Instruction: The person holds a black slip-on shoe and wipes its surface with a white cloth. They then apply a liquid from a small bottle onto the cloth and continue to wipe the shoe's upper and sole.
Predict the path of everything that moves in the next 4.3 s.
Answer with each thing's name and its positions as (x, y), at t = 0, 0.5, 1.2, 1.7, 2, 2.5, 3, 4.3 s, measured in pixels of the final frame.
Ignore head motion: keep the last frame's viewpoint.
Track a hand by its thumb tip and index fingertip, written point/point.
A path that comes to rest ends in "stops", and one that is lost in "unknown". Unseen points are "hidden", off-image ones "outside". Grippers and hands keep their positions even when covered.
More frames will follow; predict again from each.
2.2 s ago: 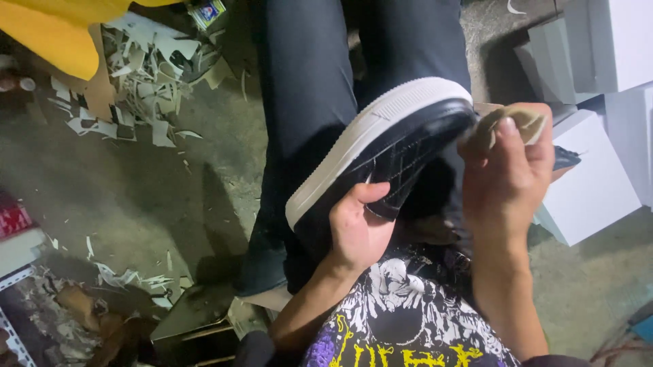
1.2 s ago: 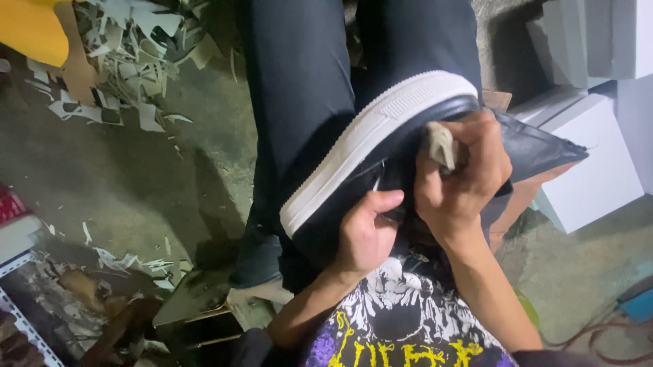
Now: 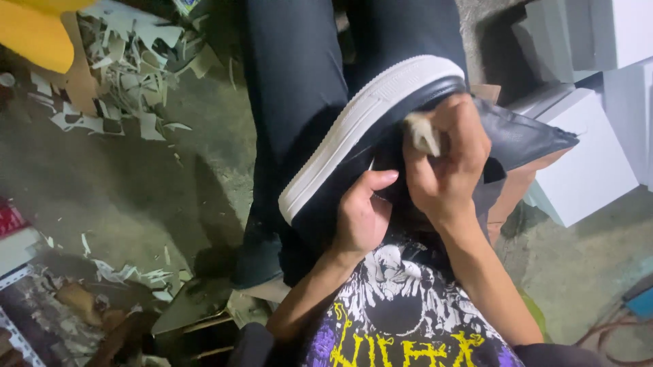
black slip-on shoe with white sole: (365, 145) (366, 143) (372, 147) (370, 144) (376, 145) (373, 150) (402, 118) (370, 160)
folded off-white cloth: (423, 134) (481, 107) (413, 129) (510, 99) (525, 84) (514, 85) (515, 87) (412, 144)
left hand: (394, 191)/(395, 174) (389, 172)/(405, 153) (391, 200)/(385, 182) (361, 171)/(389, 162) (375, 180)/(371, 170) (347, 139)/(357, 138) (391, 127)/(379, 114) (410, 191)/(414, 208)
right hand: (421, 123)/(426, 126) (462, 104)/(476, 113) (410, 114)/(426, 129) (494, 104)/(503, 94) (520, 88)/(516, 78) (499, 85)/(491, 85) (504, 77)/(501, 80) (412, 147)/(421, 122)

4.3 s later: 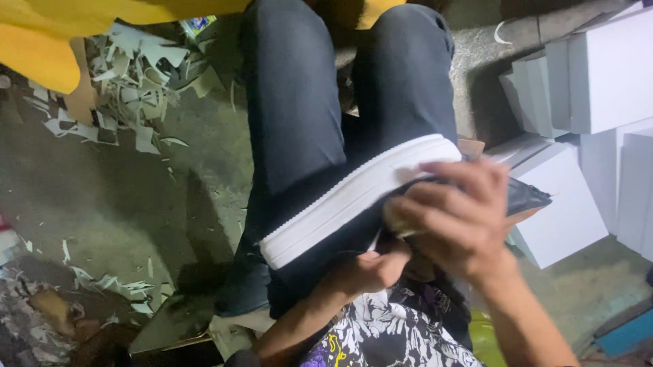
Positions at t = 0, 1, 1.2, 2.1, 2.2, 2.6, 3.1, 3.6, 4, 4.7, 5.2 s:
black slip-on shoe with white sole: (359, 214) (362, 217) (371, 217) (381, 232) (366, 212) (364, 209) (361, 218) (354, 219) (346, 218) (353, 214) (367, 244)
folded off-white cloth: (398, 219) (431, 209) (382, 278) (318, 200) (365, 230) (362, 226) (435, 195) (349, 200) (340, 198) (375, 224) (494, 139)
left hand: (394, 248)/(397, 263) (407, 251)/(410, 246) (417, 245)/(420, 244) (398, 276)/(388, 269) (394, 279)/(376, 276) (399, 276)/(382, 261) (377, 260)/(395, 256) (368, 234)/(353, 245) (366, 237)/(346, 242) (368, 236)/(362, 231) (363, 290)/(367, 270)
right hand: (398, 222)/(407, 199) (430, 216)/(432, 216) (371, 262)/(368, 262) (330, 205)/(320, 190) (364, 229)/(351, 211) (367, 224)/(353, 207) (423, 204)/(422, 197) (357, 193)/(346, 190) (370, 187)/(343, 192) (394, 211)/(365, 204) (481, 136)/(479, 121)

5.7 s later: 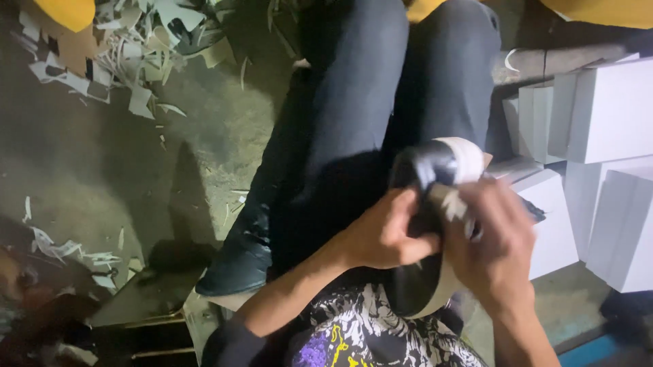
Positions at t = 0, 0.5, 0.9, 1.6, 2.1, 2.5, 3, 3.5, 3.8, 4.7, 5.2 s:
black slip-on shoe with white sole: (428, 219) (440, 220) (444, 222) (428, 218) (425, 216) (428, 218) (429, 217) (427, 215) (421, 215) (418, 217) (427, 223)
folded off-white cloth: (449, 202) (483, 162) (493, 229) (459, 208) (455, 208) (463, 218) (464, 214) (462, 213) (465, 205) (453, 227) (464, 224)
left hand: (435, 247)/(437, 226) (435, 243)/(419, 233) (438, 235)/(415, 246) (429, 232)/(428, 232) (432, 231)/(426, 230) (432, 232)/(430, 228) (430, 227)/(425, 228) (429, 228)/(422, 231) (421, 221)/(412, 232) (410, 233)/(405, 241) (421, 243)/(426, 237)
right hand: (454, 196)/(455, 192) (488, 172)/(485, 170) (478, 229)/(483, 217) (453, 202)/(458, 203) (446, 202)/(454, 209) (444, 206)/(457, 218) (444, 205)/(460, 224) (441, 211)/(461, 228) (450, 205)/(469, 221) (437, 214)/(464, 231) (439, 216)/(460, 234)

